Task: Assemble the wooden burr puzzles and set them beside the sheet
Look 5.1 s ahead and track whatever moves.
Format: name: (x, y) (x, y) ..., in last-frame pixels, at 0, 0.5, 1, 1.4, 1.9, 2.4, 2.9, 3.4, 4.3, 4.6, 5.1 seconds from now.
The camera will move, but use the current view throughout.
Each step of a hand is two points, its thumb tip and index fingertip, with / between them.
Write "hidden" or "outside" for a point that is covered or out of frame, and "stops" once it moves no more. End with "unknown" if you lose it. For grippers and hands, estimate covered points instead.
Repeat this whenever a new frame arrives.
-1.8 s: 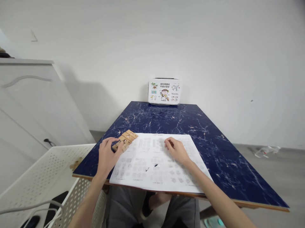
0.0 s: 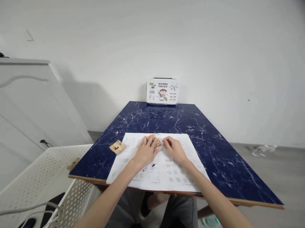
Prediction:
flat notched wooden puzzle piece: hidden (148, 147) (147, 147) (146, 145) (146, 139) (151, 142) (151, 139) (152, 140) (152, 143) (151, 143) (157, 145)
left hand: (159, 150)/(158, 138) (157, 156)/(154, 135) (149, 157)/(148, 138) (151, 154)/(149, 136) (147, 146)/(149, 134) (148, 140)/(151, 138) (146, 138)/(149, 138) (147, 138)/(149, 138) (148, 140)/(152, 140) (148, 139)/(151, 140) (150, 141)/(155, 139)
right hand: (164, 140)/(163, 144) (161, 146)/(160, 137) (160, 150)/(159, 139) (159, 151)/(160, 139) (159, 147)/(162, 136) (158, 146)/(162, 134) (157, 149)/(160, 132) (158, 151)/(160, 132) (156, 154)/(158, 135) (156, 154)/(158, 135) (153, 154)/(155, 135)

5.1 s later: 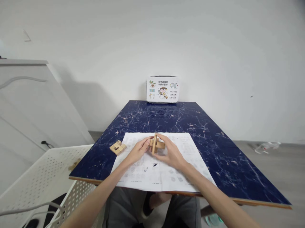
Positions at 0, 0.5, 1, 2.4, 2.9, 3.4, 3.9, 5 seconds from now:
flat slotted wooden puzzle piece: (154, 144) (156, 143) (156, 143) (166, 133) (164, 133) (160, 135) stops
flat notched wooden puzzle piece: (158, 144) (155, 142) (155, 142) (155, 143) (148, 129) (160, 130) (162, 130) (164, 132)
left hand: (151, 141)/(155, 138) (150, 139)/(154, 141) (149, 139)/(153, 141) (158, 148)/(152, 146) (145, 133)/(147, 139) (156, 132)/(157, 138) (159, 131)/(157, 135) (161, 132)/(158, 136)
right hand: (154, 154)/(156, 135) (157, 153)/(158, 134) (157, 153)/(158, 134) (169, 134)/(168, 136) (166, 135)/(166, 138) (163, 139)/(164, 142) stops

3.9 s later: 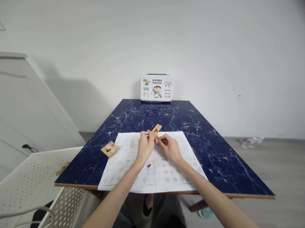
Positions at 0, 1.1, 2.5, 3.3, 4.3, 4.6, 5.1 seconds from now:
flat slotted wooden puzzle piece: (154, 136) (156, 135) (152, 140) (152, 141) (151, 143) (150, 143) (148, 144)
left hand: (153, 131)/(151, 135) (155, 132)/(152, 136) (156, 150)/(151, 129) (154, 149)/(154, 136) (153, 152)/(153, 140) (153, 152)/(152, 140) (150, 152)/(148, 143)

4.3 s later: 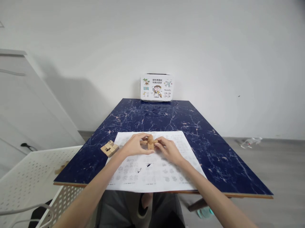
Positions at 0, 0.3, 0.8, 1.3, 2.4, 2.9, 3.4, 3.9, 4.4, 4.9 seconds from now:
flat slotted wooden puzzle piece: (151, 142) (150, 142) (148, 143) (166, 138) (190, 133) stops
pale notched wooden puzzle bar: (107, 151) (107, 151) (107, 151) (107, 151) (106, 150) (132, 160) (133, 161) (130, 156) (130, 150) (127, 146)
pale notched wooden puzzle bar: (114, 145) (114, 145) (114, 145) hidden (114, 146) (143, 158) (144, 159) (148, 158) (150, 158) (147, 154)
pale notched wooden puzzle bar: (110, 148) (110, 148) (110, 148) hidden (109, 148) (137, 160) (137, 160) (137, 163) stops
left hand: (153, 151)/(153, 139) (153, 151)/(152, 140) (150, 151)/(148, 142) (134, 150)/(131, 134) (116, 151)/(110, 140) (146, 167)/(146, 149) (142, 172)/(139, 153) (137, 163)/(135, 147) (129, 155)/(134, 146) (128, 149)/(132, 145)
right hand: (156, 143)/(154, 144) (156, 143)/(154, 144) (156, 143)/(155, 143) (172, 135)/(172, 137) (192, 147)/(195, 144) (151, 163)/(150, 163) (148, 168)/(147, 161) (154, 163)/(152, 158) (154, 163)/(152, 158) (153, 158)/(151, 154)

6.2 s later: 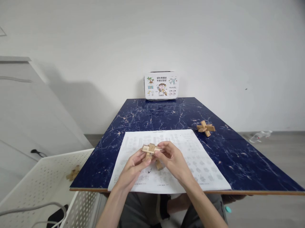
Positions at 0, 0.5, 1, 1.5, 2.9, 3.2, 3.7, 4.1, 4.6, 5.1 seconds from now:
pale notched wooden puzzle bar: (151, 151) (153, 153) (154, 156) (147, 149) (149, 151) (150, 152) (152, 158) (154, 162) stops
pale notched wooden puzzle bar: (151, 149) (152, 150) (152, 153) (146, 147) (148, 149) (149, 149) (151, 155) (153, 157) (154, 157) hidden
pale notched wooden puzzle bar: (159, 164) (159, 164) (159, 164) (157, 161) (164, 156) (157, 153) (158, 157) (155, 162) (153, 162) (153, 164)
left hand: (153, 158)/(155, 146) (155, 163)/(152, 146) (158, 168)/(153, 148) (153, 156)/(145, 143) (155, 160)/(148, 143) (156, 161)/(148, 143) (159, 169)/(151, 147) (163, 175)/(156, 150) (161, 176)/(154, 150) (161, 179)/(155, 151)
right hand: (156, 150)/(158, 147) (158, 148)/(158, 148) (158, 151)/(158, 152) (159, 169)/(160, 164) (164, 157)/(163, 157) (163, 156)/(158, 153) (163, 160)/(157, 155) (160, 164)/(154, 159) (162, 159)/(160, 156) (161, 158)/(167, 172)

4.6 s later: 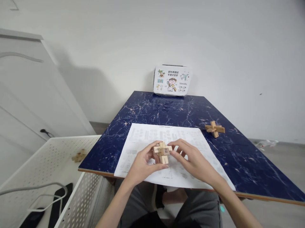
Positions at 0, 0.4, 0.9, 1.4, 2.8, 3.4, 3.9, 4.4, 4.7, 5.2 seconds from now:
white printed instruction sheet: (167, 154) (167, 154) (167, 154) (167, 154) (170, 147) stops
pale notched wooden puzzle bar: (163, 153) (164, 155) (189, 143) (221, 140) (224, 139) stops
left hand: (169, 167)/(162, 142) (168, 170)/(163, 143) (167, 164)/(163, 144) (167, 161)/(166, 150) (147, 129)/(146, 123) (142, 123)/(141, 120) (139, 123)/(137, 119) stops
right hand: (172, 151)/(168, 148) (171, 150)/(174, 164) (196, 142)/(196, 155) (226, 141)/(227, 150) (203, 149)/(204, 157) (202, 150)/(203, 159) stops

